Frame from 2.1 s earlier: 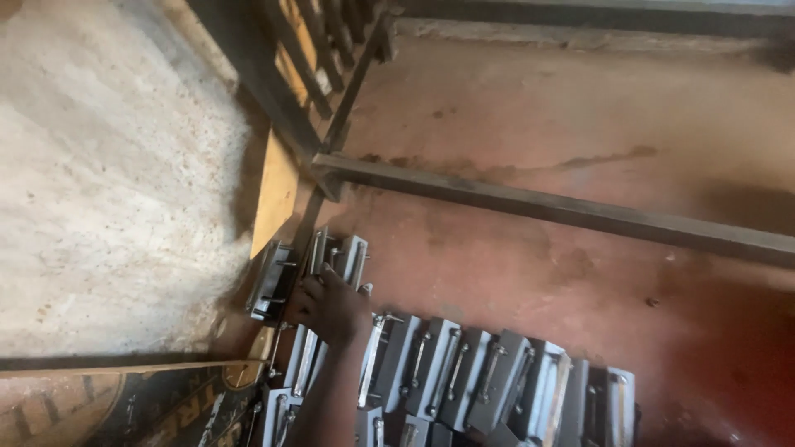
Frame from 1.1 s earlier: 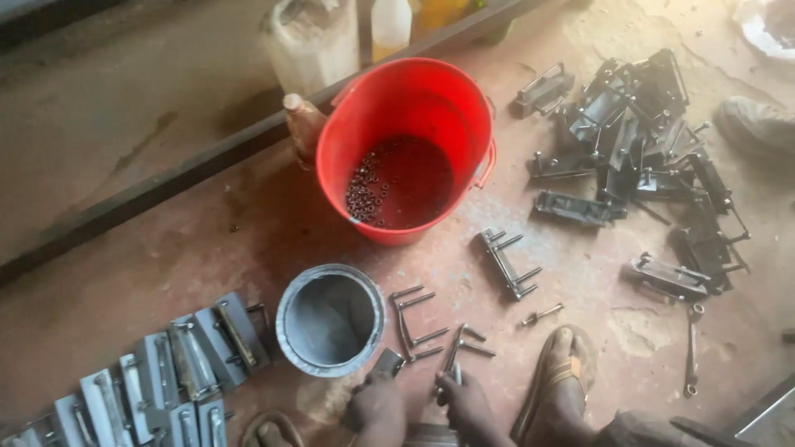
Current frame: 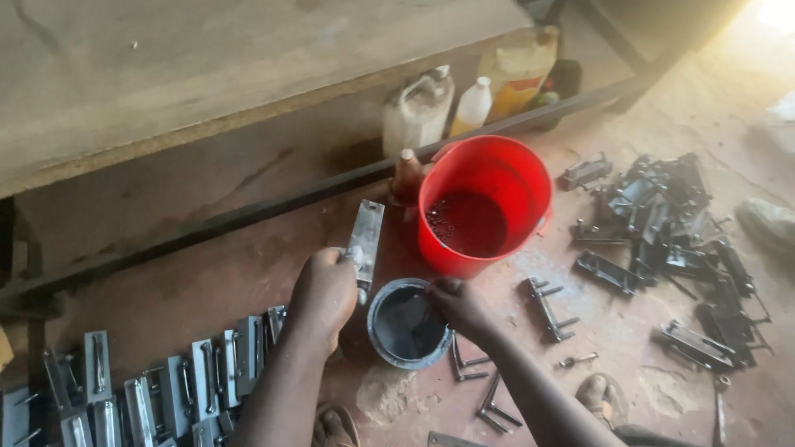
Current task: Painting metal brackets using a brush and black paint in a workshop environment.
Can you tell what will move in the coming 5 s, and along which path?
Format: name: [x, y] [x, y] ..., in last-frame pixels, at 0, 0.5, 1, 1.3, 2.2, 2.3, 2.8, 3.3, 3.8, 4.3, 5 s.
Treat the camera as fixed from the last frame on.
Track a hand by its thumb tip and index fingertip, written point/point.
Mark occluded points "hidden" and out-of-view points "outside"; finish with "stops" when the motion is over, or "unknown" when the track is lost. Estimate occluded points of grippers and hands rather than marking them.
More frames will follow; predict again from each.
paint brush: [429, 304] [402, 313] [465, 303] [465, 258] [488, 220] [455, 219] [442, 235] [482, 211] [462, 221] [420, 236] [504, 203]
metal angle bracket with holes: [364, 246] [326, 217] [365, 238] [374, 258] [377, 251] [372, 254] [376, 253] [378, 243] [371, 248] [386, 247] [380, 240]
left hand: [351, 255]/[357, 261] [299, 244]/[320, 248] [320, 242]/[329, 243] [332, 240]/[321, 269] [325, 243]/[334, 241] [334, 246]/[338, 252] [331, 256]/[339, 246] [308, 256]/[329, 246] [305, 259]/[323, 249] [336, 243]/[338, 241] [316, 239]/[321, 235]
right hand: [426, 286]/[426, 293] [400, 329]/[394, 307] [493, 285]/[477, 299] [506, 242]/[482, 244] [519, 209]/[499, 213] [501, 213]/[478, 211] [487, 231]/[461, 225] [522, 207]/[500, 206] [506, 207]/[481, 208] [471, 221]/[443, 224] [543, 189]/[522, 196]

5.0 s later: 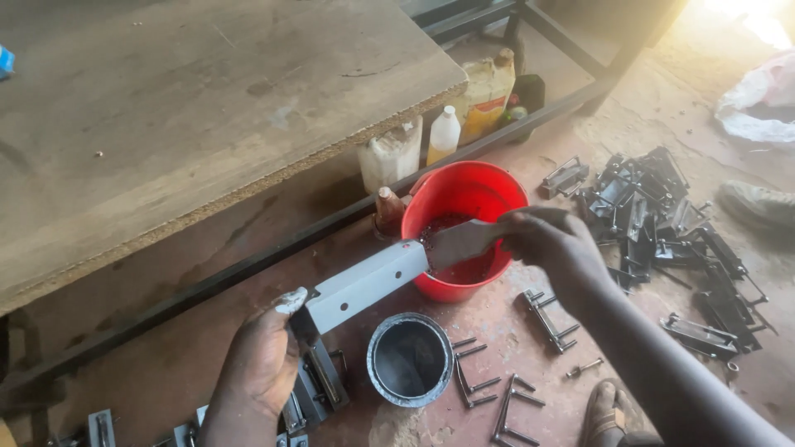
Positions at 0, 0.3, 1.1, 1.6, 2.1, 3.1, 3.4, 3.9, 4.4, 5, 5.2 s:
paint brush: [477, 237] [470, 229] [487, 223] [499, 220] [480, 227] [428, 260] [421, 263] [416, 251] [445, 235] [462, 228] [485, 217]
metal angle bracket with holes: [365, 287] [371, 283] [373, 302] [343, 322] [325, 292] [388, 289] [388, 290] [370, 281] [371, 277] stops
left hand: [303, 296]/[308, 291] [327, 293]/[342, 294] [307, 320]/[318, 327] [326, 321]/[321, 342] [286, 308]/[272, 311] [352, 303]/[350, 302] [347, 305]/[348, 304] [334, 299]/[334, 299] [325, 304]/[326, 305] [320, 307]/[323, 308] [316, 309]/[321, 308]
right hand: [510, 220]/[493, 228] [507, 215]/[493, 222] [520, 207]/[505, 219] [524, 205]/[504, 215] [504, 217]/[487, 224] [452, 253]/[432, 250] [446, 256]/[427, 259] [454, 254]/[432, 244] [478, 234]/[460, 226] [506, 221]/[489, 216] [521, 211]/[503, 209]

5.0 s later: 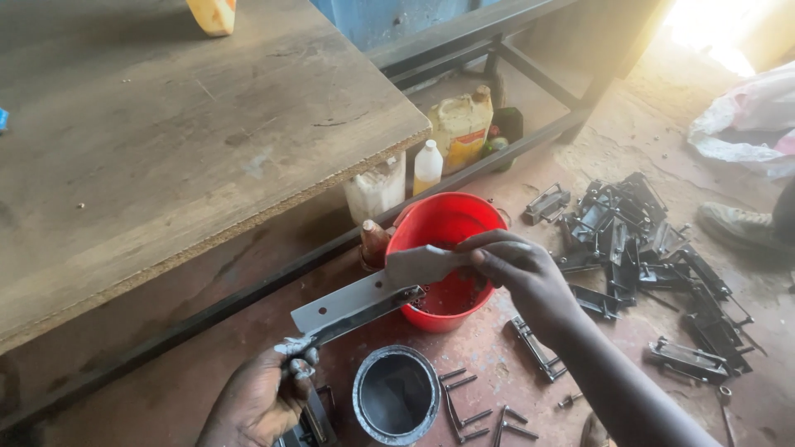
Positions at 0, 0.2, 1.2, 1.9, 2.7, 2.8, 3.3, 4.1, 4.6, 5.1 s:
paint brush: [437, 262] [459, 251] [440, 288] [494, 272] [489, 275] [495, 255] [469, 263] [473, 271] [444, 259] [514, 238]
metal angle bracket with holes: [354, 308] [350, 307] [403, 297] [382, 291] [388, 289] [386, 291] [398, 292] [395, 293] [405, 289] [383, 284]
left hand: [304, 342]/[306, 343] [300, 345]/[304, 343] [366, 310]/[365, 310] [330, 312]/[338, 312] [332, 305]/[339, 304] [337, 314]/[346, 312] [354, 312]/[359, 314] [347, 307]/[353, 314] [355, 306]/[358, 312] [332, 310]/[334, 310]
right hand: [479, 254]/[463, 249] [492, 244]/[476, 243] [468, 257]/[465, 283] [517, 248]/[507, 271] [522, 249]/[509, 260] [531, 229]/[515, 251] [497, 253]/[484, 267] [507, 248]/[490, 266] [491, 235]/[477, 260] [541, 229]/[527, 229]

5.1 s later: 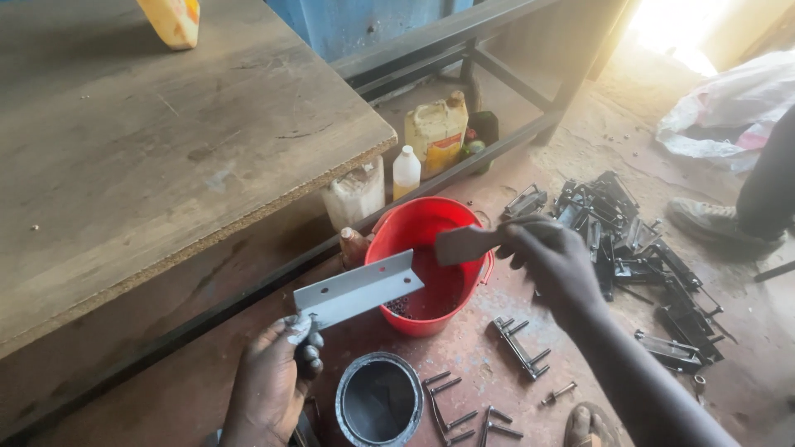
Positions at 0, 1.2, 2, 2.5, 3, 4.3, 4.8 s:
paint brush: [482, 241] [389, 339] [415, 335] [479, 363] hidden [469, 384] [387, 338]
metal angle bracket with holes: [358, 291] [393, 310] [412, 381] [376, 388] [375, 333] [372, 291] [367, 306]
left hand: [307, 319]/[309, 319] [367, 333]/[375, 327] [391, 370]/[387, 374] [355, 394]/[356, 391] [346, 362]/[359, 351] [337, 327]/[338, 317] [325, 337]/[326, 332]
right hand: [507, 231]/[495, 232] [373, 342]/[381, 339] [399, 343]/[399, 338] [470, 369]/[481, 375] [445, 402]/[447, 418] [471, 351]/[461, 402] [426, 325]/[417, 318]

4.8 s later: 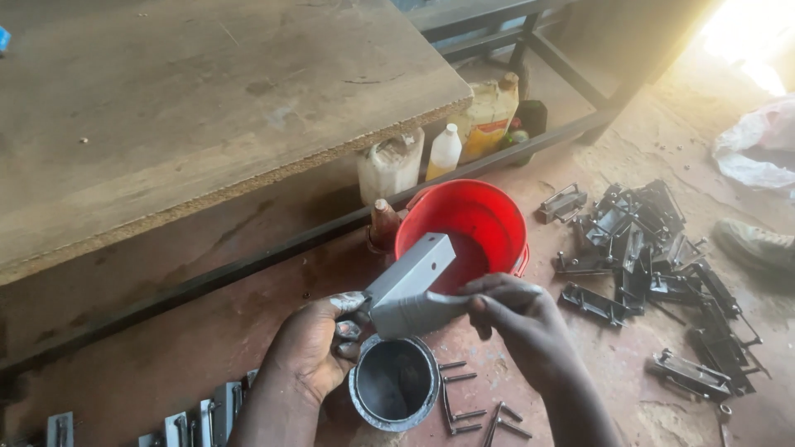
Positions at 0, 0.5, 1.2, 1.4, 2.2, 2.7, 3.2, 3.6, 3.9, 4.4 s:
paint brush: [429, 310] [488, 266] [500, 277] [540, 340] [470, 402] [527, 432] [631, 343] [597, 344] [574, 355] [569, 354]
metal angle bracket with holes: [407, 276] [413, 266] [404, 301] [392, 289] [403, 284] [423, 277] [447, 293] [461, 240] stops
two-pronged metal U-bolt: [456, 397] [456, 397] [456, 397] [456, 397] [458, 405] [492, 392] [556, 273] [565, 252] [535, 261] [529, 261]
left hand: [360, 302]/[362, 296] [374, 298]/[377, 283] [368, 314]/[381, 310] [353, 311]/[370, 300] [374, 300]/[388, 298] [391, 296]/[407, 290] [402, 304]/[415, 299] [419, 294]/[420, 274] [417, 282]/[418, 273] [419, 282]/[422, 273]
right hand: [474, 302]/[460, 295] [496, 291]/[492, 267] [542, 262]/[529, 280] [576, 305]/[574, 309] [460, 420]/[464, 420] [491, 413]/[495, 406] [579, 278]/[562, 277] [597, 238]/[583, 262] [568, 244]/[551, 268] [556, 249]/[547, 271]

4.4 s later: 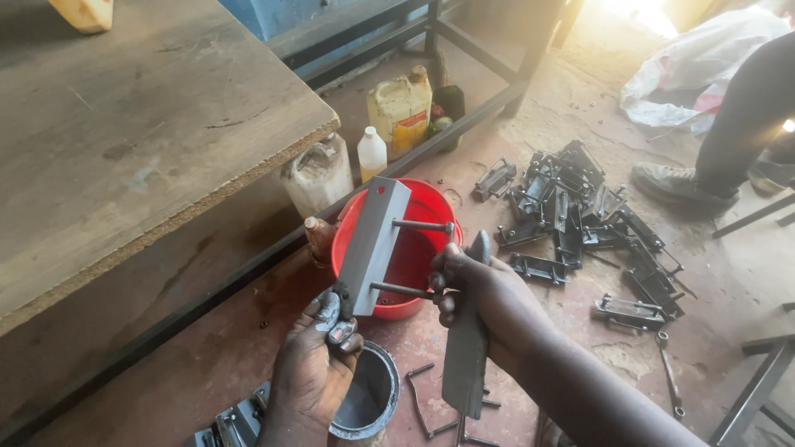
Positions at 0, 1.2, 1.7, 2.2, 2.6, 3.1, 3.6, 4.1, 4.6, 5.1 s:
paint brush: [468, 341] [474, 348] [404, 328] [403, 350] [444, 391] [427, 404] [420, 355] [378, 331] [373, 327] [368, 337]
metal angle bracket with holes: [373, 247] [402, 256] [412, 396] [388, 378] [387, 308] [377, 333] [342, 380] [351, 375] [350, 371] [344, 366]
two-pronged metal U-bolt: [425, 261] [423, 266] [403, 365] [409, 393] [393, 316] [383, 357] hidden hidden hidden hidden
left hand: [338, 299]/[340, 289] [361, 309]/[367, 301] [361, 376]/[382, 383] [357, 361]/[389, 361] [380, 319]/[391, 367] [378, 325]/[398, 354] [341, 368]/[311, 395] [340, 364]/[307, 387] [338, 358]/[302, 380] [334, 357]/[297, 374]
right hand: [444, 245]/[439, 268] [418, 279]/[428, 282] [394, 328]/[384, 324] [404, 352]/[433, 373] [395, 316]/[399, 330] [372, 366]/[378, 367] [399, 285]/[400, 323] [392, 312]/[393, 330] [382, 331]/[381, 337] [379, 329]/[379, 328]

